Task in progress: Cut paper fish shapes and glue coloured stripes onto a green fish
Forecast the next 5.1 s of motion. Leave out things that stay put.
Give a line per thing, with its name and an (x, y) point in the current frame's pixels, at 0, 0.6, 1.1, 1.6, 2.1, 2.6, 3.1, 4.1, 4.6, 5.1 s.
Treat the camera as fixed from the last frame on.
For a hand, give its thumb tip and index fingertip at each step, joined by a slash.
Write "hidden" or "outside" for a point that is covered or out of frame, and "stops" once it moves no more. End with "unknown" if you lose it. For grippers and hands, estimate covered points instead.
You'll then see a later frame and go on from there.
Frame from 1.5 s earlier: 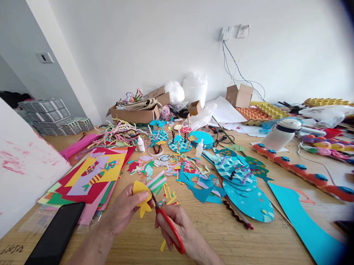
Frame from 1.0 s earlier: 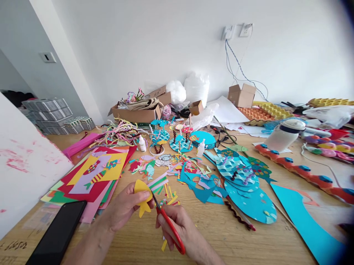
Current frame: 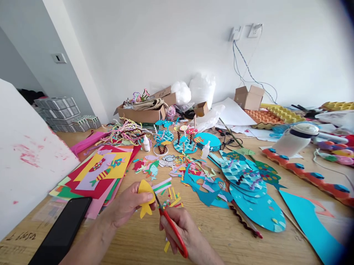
red-handled scissors: (169, 224) (169, 222) (170, 221) (170, 221) (170, 222) (169, 221) (173, 215) (175, 217) (184, 202) (179, 209)
yellow paper fish with green and lilac stripes: (146, 197) (147, 195) (150, 194) (149, 195) (149, 196) (149, 196) (146, 194) (137, 192) (154, 203) (113, 188)
left hand: (154, 196)/(154, 200) (155, 191)/(155, 197) (157, 191)/(157, 196) (157, 191)/(158, 195) (157, 193)/(158, 199) (157, 193)/(157, 199) (152, 190)/(151, 195) (140, 193)/(142, 187) (149, 210)/(159, 199) (111, 191)/(118, 182)
right hand: (160, 216)/(163, 233) (159, 213)/(161, 230) (163, 210)/(162, 227) (162, 211)/(163, 229) (159, 212)/(164, 229) (161, 212)/(164, 229) (166, 203)/(164, 225) (164, 209)/(169, 229) (178, 193)/(173, 206) (170, 198)/(171, 214)

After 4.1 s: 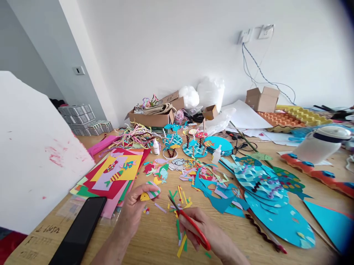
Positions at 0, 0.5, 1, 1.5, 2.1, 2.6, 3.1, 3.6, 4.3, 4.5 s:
red-handled scissors: (188, 221) (197, 206) (191, 213) (190, 212) (188, 212) stops
yellow paper fish with green and lilac stripes: (149, 194) (167, 205) (127, 189) (109, 160) (112, 167) (118, 171) (119, 170) (118, 168) hidden hidden
left hand: (152, 195)/(155, 189) (162, 212)/(172, 202) (125, 191)/(131, 183) (109, 163)/(109, 161) (114, 168)/(114, 166) (118, 174)/(118, 171) (120, 174)/(121, 170) (121, 171)/(122, 168) (129, 165)/(131, 161) (130, 165)/(131, 161)
right hand: (177, 212)/(182, 233) (191, 197)/(186, 209) (182, 201)/(184, 218) (180, 201)/(184, 217) (179, 203)/(181, 216) stops

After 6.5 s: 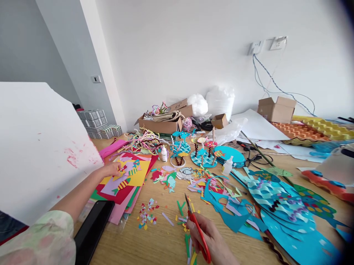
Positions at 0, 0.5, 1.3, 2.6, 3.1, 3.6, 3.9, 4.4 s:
red-handled scissors: (196, 229) (195, 229) (195, 230) (196, 230) (214, 220) outside outside outside
green paper fish with red and yellow stripes: (123, 185) (123, 185) (123, 185) (118, 170) (121, 171) stops
right hand: (185, 217)/(189, 233) (184, 218)/(188, 233) (184, 219)/(189, 233) (185, 217)/(189, 232) (202, 211)/(203, 220) outside outside outside

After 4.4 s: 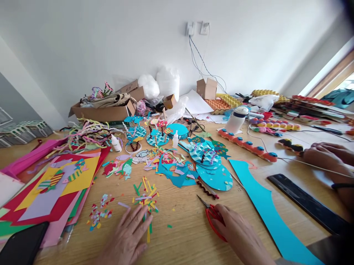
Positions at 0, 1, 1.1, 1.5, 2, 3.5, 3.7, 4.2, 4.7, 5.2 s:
red-handled scissors: (213, 216) (207, 225) stops
plain green paper fish: hidden hidden hidden hidden hidden (125, 180) (127, 182) (124, 191) stops
left hand: (145, 238)/(154, 217) (148, 212)/(156, 213) (150, 215)/(158, 217) (143, 209)/(153, 208) (143, 207)/(153, 205) (119, 186)/(115, 188) (126, 191)/(125, 191) (119, 186)/(118, 188) (117, 185)/(117, 186) (120, 190)/(120, 193)
right hand: (216, 216)/(215, 219) (162, 190)/(154, 190) (146, 179)/(141, 177) (128, 164)/(127, 160) (125, 160)/(126, 157) (122, 195)/(127, 188) (127, 183)/(132, 184) (130, 192)/(131, 191) (133, 188)/(141, 193) (136, 187)/(142, 192)

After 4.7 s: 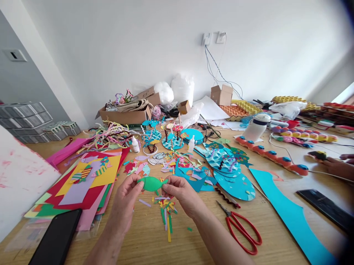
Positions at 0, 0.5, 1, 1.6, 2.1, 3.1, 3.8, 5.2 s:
plain green paper fish: (152, 184) (151, 187) (150, 184) (154, 187) (148, 190) (140, 195) (142, 207) (153, 230)
left hand: (144, 181)/(144, 182) (148, 187)/(147, 189) (146, 185)/(148, 186) (150, 188)/(151, 188) (147, 192)/(145, 196) (139, 197)/(138, 199) (139, 212)/(137, 210) (147, 236)/(149, 235)
right hand: (161, 185)/(166, 192) (162, 185)/(166, 191) (161, 186)/(161, 194) (163, 184)/(166, 190) (176, 196)/(178, 201) (173, 239)/(165, 216) outside/(171, 254) (171, 221)/(169, 223)

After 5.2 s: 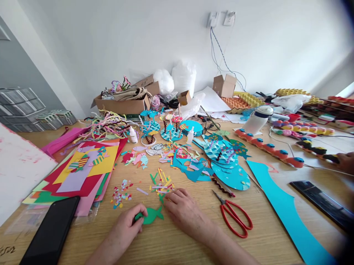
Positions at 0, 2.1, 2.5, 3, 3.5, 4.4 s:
left hand: (143, 221)/(146, 220) (127, 217)/(138, 215) (127, 212)/(136, 209) (138, 208)/(145, 205) (168, 168)/(174, 168) unknown
right hand: (167, 208)/(165, 209) (186, 132)/(187, 131) (161, 186)/(153, 179) (207, 212)/(197, 207) (219, 216)/(209, 213) (200, 209)/(194, 212)

